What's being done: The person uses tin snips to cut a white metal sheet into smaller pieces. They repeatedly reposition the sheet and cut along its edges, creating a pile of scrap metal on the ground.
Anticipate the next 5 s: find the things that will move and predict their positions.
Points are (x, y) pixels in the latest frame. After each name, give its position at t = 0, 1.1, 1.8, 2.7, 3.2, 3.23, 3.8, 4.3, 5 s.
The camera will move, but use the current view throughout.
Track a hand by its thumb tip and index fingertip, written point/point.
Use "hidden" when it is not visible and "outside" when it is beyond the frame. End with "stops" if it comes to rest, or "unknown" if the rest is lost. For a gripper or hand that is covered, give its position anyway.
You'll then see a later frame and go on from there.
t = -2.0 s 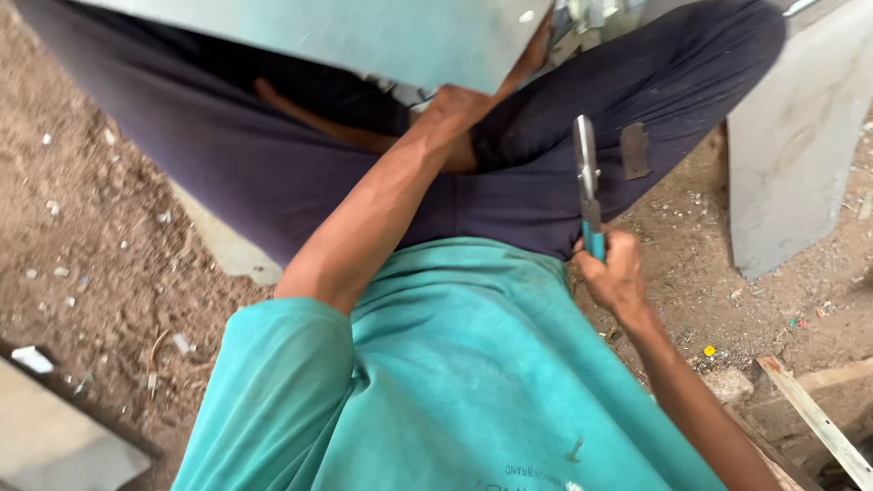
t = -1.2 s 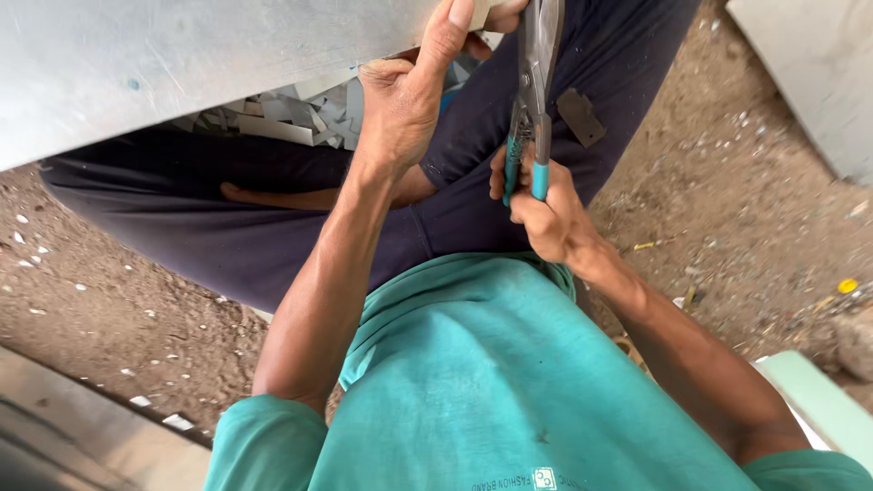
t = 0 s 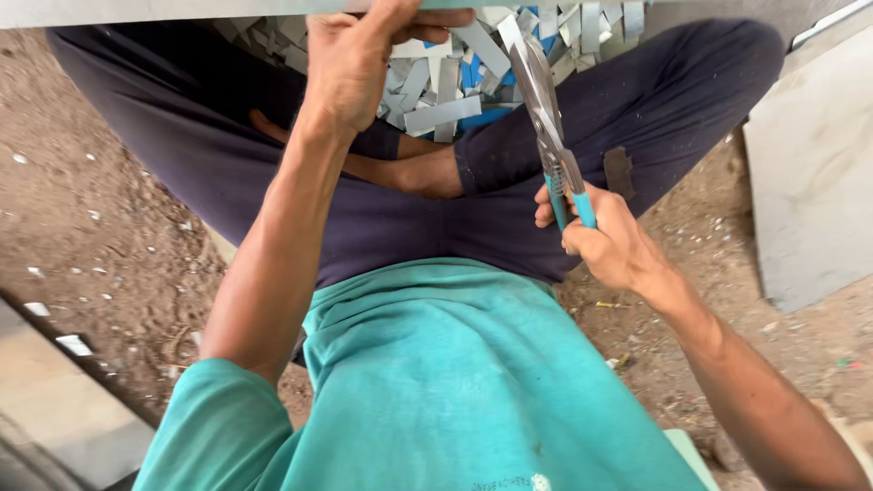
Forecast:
large gray-white metal sheet: (245, 8) outside outside outside (157, 56) (156, 68) (115, 106) (142, 86) (54, 73)
teal-handled tin snips: (550, 136) (500, 97) (556, 119) (633, 137) (450, 149) (442, 135) (470, 96) (460, 120) (506, 136)
left hand: outside/(433, 1) outside/(527, 6) outside outside (222, 93)/(253, 74) (221, 97)/(252, 75) (228, 93)/(255, 64) (406, 54)/(405, 23) (337, 3)/(354, 3)
right hand: (573, 234)/(545, 202) (452, 183)/(440, 147) (555, 204)/(551, 199) (578, 196)/(573, 179) (477, 241)/(443, 203) (474, 233)/(444, 198) (522, 157)/(523, 161) (428, 235)/(419, 221) (530, 202)/(551, 203)

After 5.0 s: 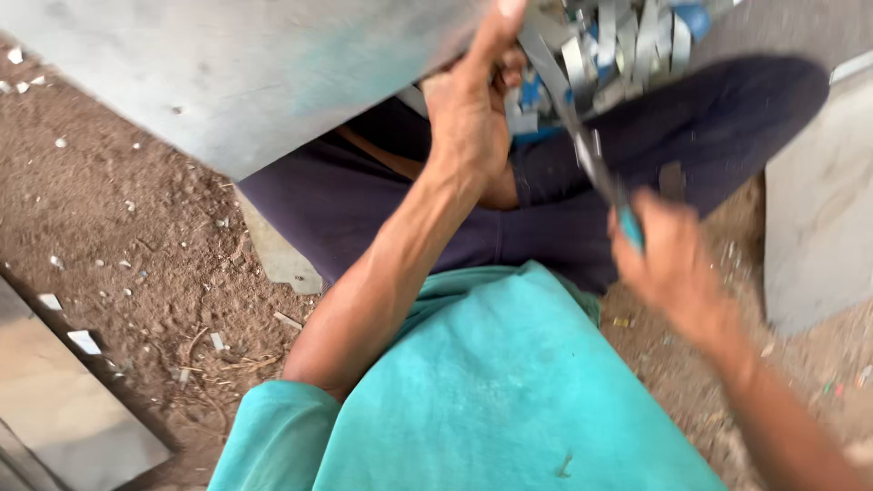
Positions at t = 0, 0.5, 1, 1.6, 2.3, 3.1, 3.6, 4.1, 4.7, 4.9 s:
large gray-white metal sheet: (252, 65) (332, 54) outside outside (508, 28) (508, 20) (543, 16) (535, 16) (646, 53) (620, 51)
teal-handled tin snips: (595, 161) (590, 270) (609, 259) (609, 259) (609, 259) (609, 259) (609, 259) (609, 259) (584, 273) (629, 332)
small brown metal template: (671, 181) (671, 181) (671, 181) (671, 181) (742, 136) hidden hidden hidden (683, 206) (683, 206)
left hand: (500, 30)/(504, 31) (535, 63)/(531, 52) (208, 65)/(158, 49) (310, 250)/(298, 238) (625, 104)/(608, 140) (619, 99)/(606, 131) (650, 103)/(612, 163) (642, 104)/(619, 148) (658, 120)/(647, 129) (755, 144)/(737, 145)
right hand: (618, 222)/(638, 225) (623, 348)/(630, 332) (682, 148)/(675, 129) (628, 100)/(642, 133) (767, 146)/(765, 137) (753, 92)/(742, 114) unknown

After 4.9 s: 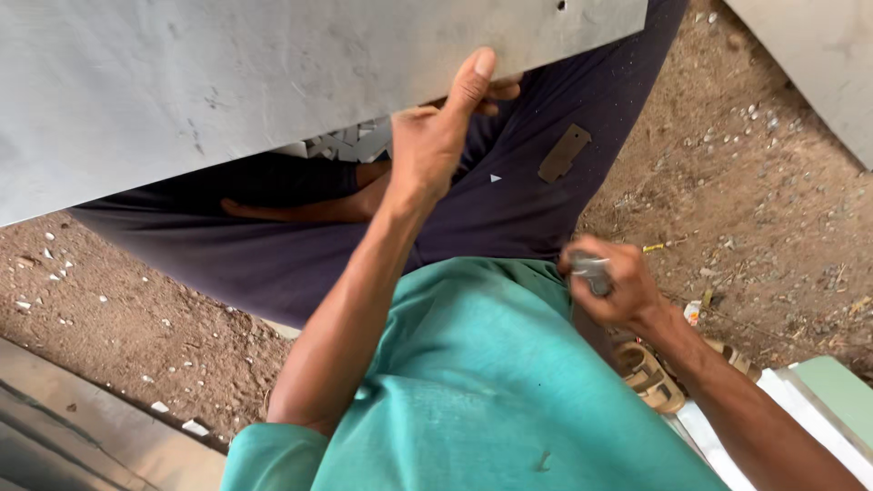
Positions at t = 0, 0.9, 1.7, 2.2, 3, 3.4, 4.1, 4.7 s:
large gray-white metal sheet: (259, 82) (303, 82) (150, 142) (137, 168) (118, 162) (113, 151) (135, 131) (18, 213)
teal-handled tin snips: (589, 270) (554, 132) (377, 168) (328, 167) (285, 169) (294, 159) (418, 112) (257, 143)
narrow gray metal strip: hidden hidden hidden hidden (165, 223) (143, 241) hidden hidden
left hand: (485, 57)/(500, 53) (496, 67)/(506, 53) (178, 223)/(184, 210) (168, 228)/(181, 217) (174, 234)/(195, 228) (162, 258)/(166, 254) (170, 196)/(177, 194) (61, 280)/(48, 262)
right hand: (582, 274)/(569, 260) (562, 219)/(546, 213) (422, 229)/(396, 208) (360, 226)/(340, 208) (307, 211)/(310, 205) (320, 195)/(325, 190) (436, 170)/(426, 177) (306, 184)/(292, 173)

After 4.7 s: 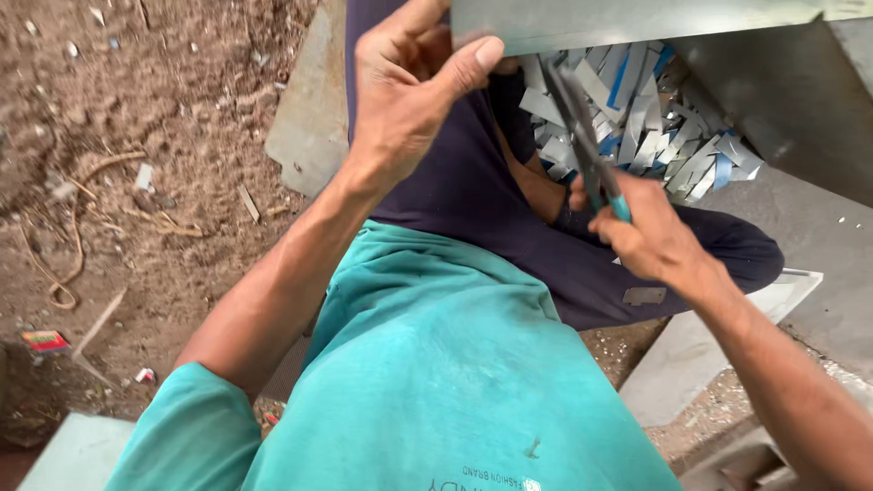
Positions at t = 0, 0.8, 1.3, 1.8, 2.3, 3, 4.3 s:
large gray-white metal sheet: (614, 20) (676, 87) (703, 117) (752, 159) (751, 161) (623, 95) outside
teal-handled tin snips: (584, 139) (595, 111) (680, 282) (684, 280) (702, 287) (621, 193) (584, 311)
right hand: (607, 225)/(581, 190) (634, 193)/(614, 181) (599, 340)/(595, 289) (608, 322)/(615, 279) (624, 307)/(624, 286) (600, 260)/(587, 239) (665, 138)/(643, 110)

